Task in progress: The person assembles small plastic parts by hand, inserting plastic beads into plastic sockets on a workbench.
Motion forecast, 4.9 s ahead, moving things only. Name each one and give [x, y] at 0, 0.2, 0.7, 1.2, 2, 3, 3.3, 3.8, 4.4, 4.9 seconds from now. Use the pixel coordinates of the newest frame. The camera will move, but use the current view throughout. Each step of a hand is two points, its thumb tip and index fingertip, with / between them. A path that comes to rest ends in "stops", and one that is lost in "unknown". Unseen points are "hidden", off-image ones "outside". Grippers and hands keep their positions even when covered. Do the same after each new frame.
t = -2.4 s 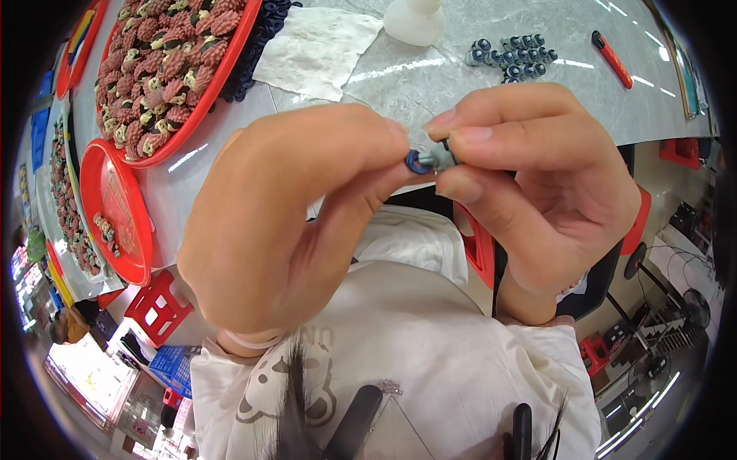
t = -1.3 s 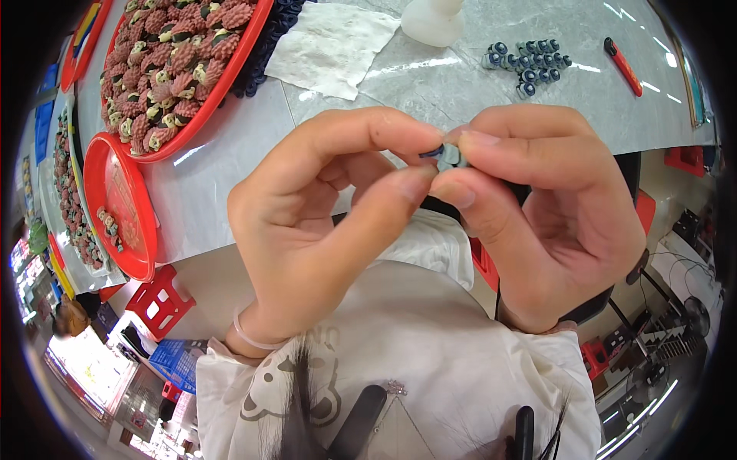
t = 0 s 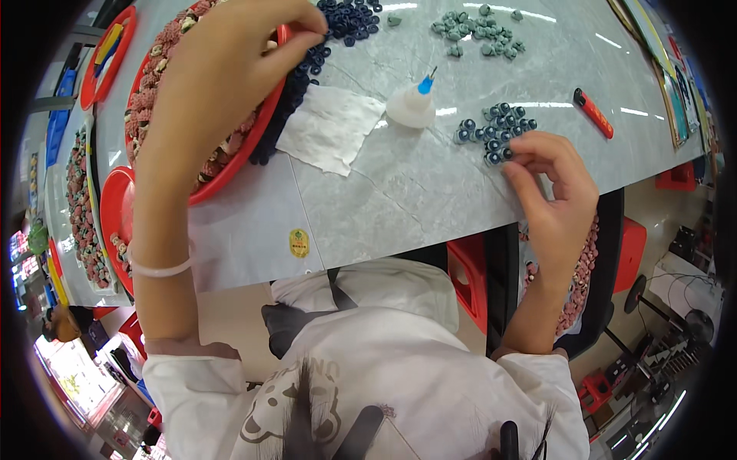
dark blue plastic ring: hidden hidden hidden [409, 208] [436, 246] hidden hidden hidden hidden hidden
gray-green plastic peg piece: hidden hidden hidden [496, 198] [451, 246] hidden hidden hidden hidden hidden
dark blue plastic ring: hidden hidden hidden hidden hidden hidden hidden [322, 148] [422, 213] [418, 223]
left hand: [321, 36]/[325, 27] [353, 37]/[354, 26] [324, 51]/[323, 47] [380, 214]/[379, 192] [416, 257]/[398, 220] [326, 61]/[323, 53] [323, 58]/[320, 52] [301, 158]/[311, 133] [400, 223]/[407, 187] [390, 226]/[393, 197]
right hand: [522, 168]/[525, 149] [555, 152]/[559, 136] [468, 58]/[455, 40] [510, 224]/[509, 179] [426, 254]/[466, 253] [555, 81]/[552, 66] [462, 23]/[455, 12] [480, 29]/[470, 20] [445, 234]/[454, 180] [425, 248]/[462, 208]

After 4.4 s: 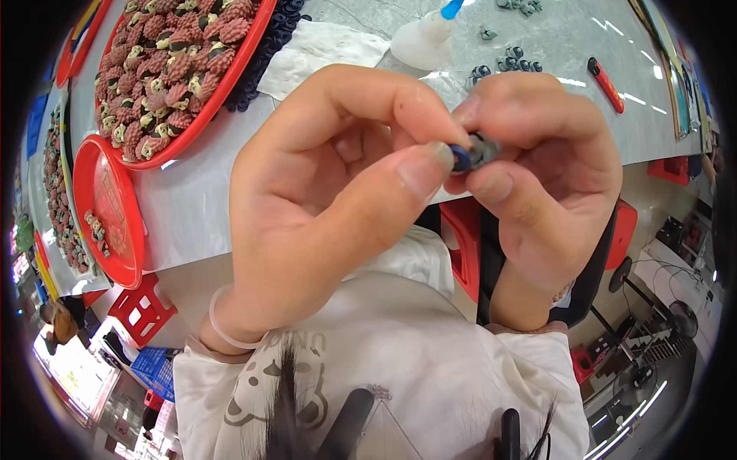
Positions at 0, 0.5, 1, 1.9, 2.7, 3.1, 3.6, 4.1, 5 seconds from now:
dark blue plastic ring: [458, 158] [450, 171] [485, 168] [527, 166] hidden hidden hidden hidden hidden
gray-green plastic peg piece: [480, 151] [468, 166] [461, 191] [530, 166] hidden hidden hidden hidden hidden
dark blue plastic ring: hidden hidden hidden hidden hidden hidden [425, 182] [453, 206] [532, 101]
gray-green plastic peg piece: [487, 33] [487, 33] [487, 33] [487, 33] [487, 33] [489, 4] [455, 175] [465, 194] [545, 92]
left hand: [433, 167]/[434, 125] [410, 176]/[420, 133] [421, 220]/[410, 179] [381, 148]/[360, 87] [310, 9]/outside outside [425, 192]/[391, 152] [434, 212]/[421, 187] outside
right hand: [483, 188]/[498, 120] [452, 206]/[507, 156] [439, 228]/[492, 199] [531, 176]/[552, 159] [515, 16]/[512, 1] [503, 28]/[502, 13] [457, 207]/[483, 145] [498, 212]/[481, 158] [541, 113]/[544, 98]

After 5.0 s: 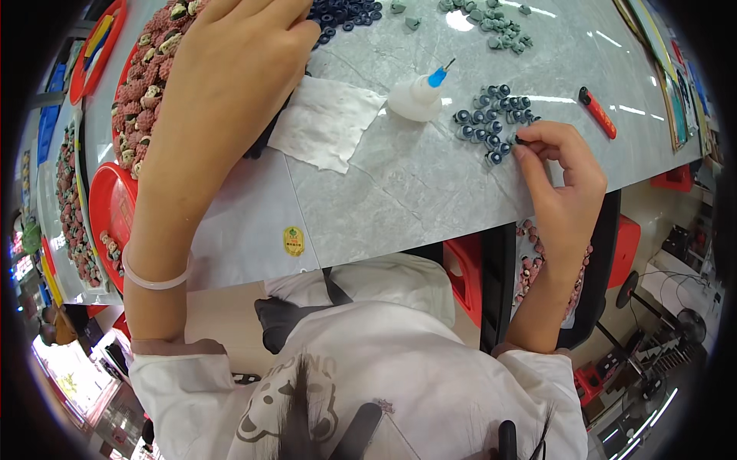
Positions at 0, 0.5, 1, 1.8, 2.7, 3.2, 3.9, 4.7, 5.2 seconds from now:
dark blue plastic ring: hidden hidden hidden hidden hidden hidden [383, 272] [398, 239] [415, 235]
gray-green plastic peg piece: [412, 23] [414, 27] [525, 68] [553, 109] [546, 114] [571, 169] [415, 271] [426, 260] [428, 240]
left hand: [307, 50]/[312, 39] [305, 44]/[310, 34] [300, 20]/[295, 28] [324, 3]/[318, 2] [334, 33]/[318, 17] [342, 134]/[319, 109] [408, 301]/[345, 245] [398, 259]/[367, 214] [398, 243]/[388, 207]
right hand: [530, 150]/[532, 135] [434, 19]/[418, 8] [539, 78]/[528, 54] [560, 117]/[561, 94] [555, 124]/[558, 103] [577, 186]/[580, 150] [411, 300]/[450, 268] [414, 276]/[440, 251] [432, 249]/[456, 250]

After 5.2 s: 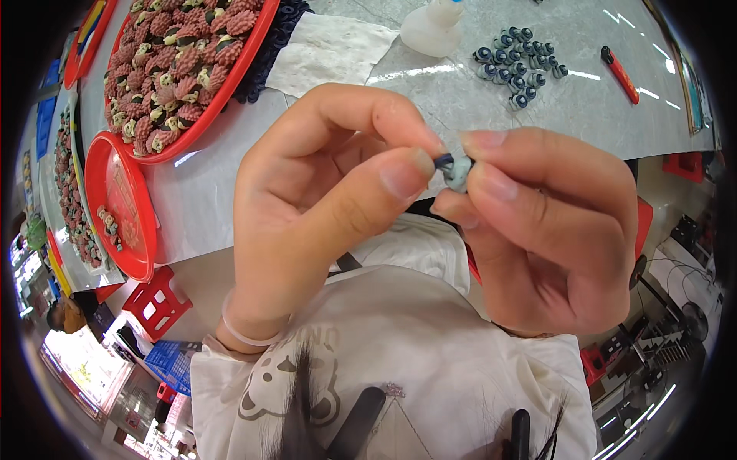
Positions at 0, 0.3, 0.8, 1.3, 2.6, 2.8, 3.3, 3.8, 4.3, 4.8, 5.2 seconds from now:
dark blue plastic ring: [443, 162] [445, 178] [552, 95] [554, 84] hidden hidden hidden hidden hidden hidden hidden
gray-green plastic peg piece: [458, 172] [455, 176] [553, 98] [555, 87] hidden hidden hidden hidden hidden hidden hidden
dark blue plastic ring: outside outside outside hidden [438, 147] [439, 165] [458, 184] [441, 144] [435, 187] [547, 84] hidden
gray-green plastic peg piece: hidden hidden hidden hidden [464, 162] [473, 159] [471, 180] [464, 154] [448, 185] [551, 89] hidden
left hand: [424, 167]/[406, 132] [422, 197]/[410, 158] outside outside [432, 153]/[415, 121] [431, 166]/[416, 134] [454, 190]/[426, 158] [428, 160]/[404, 123] [441, 201]/[418, 150] outside outside
right hand: [462, 188]/[499, 177] [456, 187]/[494, 165] [560, 111]/[565, 95] [562, 95]/[568, 80] [470, 199]/[506, 145] [480, 190]/[505, 136] [497, 185]/[468, 140] [451, 184]/[510, 161] [463, 183]/[479, 192] [561, 103]/[568, 82] [580, 34]/[578, 15]

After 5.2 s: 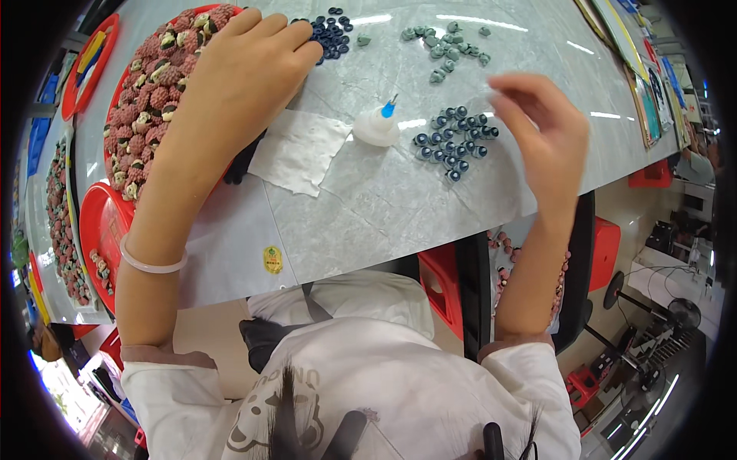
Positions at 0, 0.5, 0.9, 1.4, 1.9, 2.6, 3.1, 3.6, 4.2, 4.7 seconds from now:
dark blue plastic ring: hidden hidden [365, 248] [362, 239] [394, 240] [397, 248] [520, 159] hidden hidden hidden
gray-green plastic peg piece: hidden hidden [391, 249] [368, 242] [410, 233] [409, 242] [517, 163] hidden hidden hidden
dark blue plastic ring: hidden hidden hidden hidden hidden hidden hidden hidden [300, 111] [376, 258]
gray-green plastic peg piece: hidden hidden hidden hidden hidden hidden hidden hidden [487, 86] [413, 256]
left hand: [295, 64]/[299, 58] [262, 150]/[276, 134] [341, 252]/[360, 233] [351, 242]/[352, 222] [389, 254]/[370, 209] [396, 262]/[375, 230] [342, 226]/[328, 162] [309, 58]/[311, 50] [284, 127]/[280, 110] [356, 267]/[351, 243]
right hand: [507, 99]/[505, 81] [487, 148]/[484, 129] [406, 271]/[421, 243] [381, 272]/[402, 257] [411, 258]/[438, 237] [415, 259]/[425, 233] [521, 173]/[524, 145] [524, 153]/[527, 134] [493, 96]/[488, 79] [432, 260]/[422, 222]

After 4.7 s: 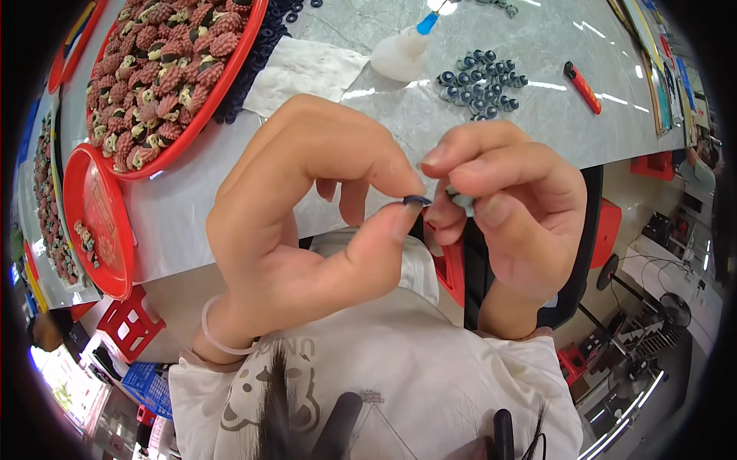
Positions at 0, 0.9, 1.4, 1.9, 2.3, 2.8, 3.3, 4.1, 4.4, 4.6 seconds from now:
dark blue plastic ring: [417, 201] [425, 179] [517, 139] hidden hidden hidden hidden hidden hidden hidden
gray-green plastic peg piece: [463, 200] [437, 179] [521, 139] hidden hidden hidden hidden hidden hidden hidden
dark blue plastic ring: hidden hidden hidden hidden hidden hidden [393, 47] [423, 179] [425, 189] [427, 199]
gray-green plastic peg piece: hidden hidden hidden hidden hidden [507, 16] [556, 146] [441, 175] [449, 193] [440, 193]
left hand: [387, 213]/[387, 179] [407, 180]/[406, 156] [343, 143]/[330, 92] outside outside outside [375, 52]/[369, 45] [400, 197]/[395, 159] [410, 219]/[412, 189] [420, 222]/[399, 172]
right hand: [490, 206]/[474, 160] [427, 208]/[464, 178] [522, 160]/[529, 121] [551, 130]/[556, 119] [569, 55]/[568, 45] [515, 24]/[505, 5] [569, 162]/[561, 112] [434, 200]/[456, 158] [476, 206]/[453, 159] [497, 208]/[448, 170]

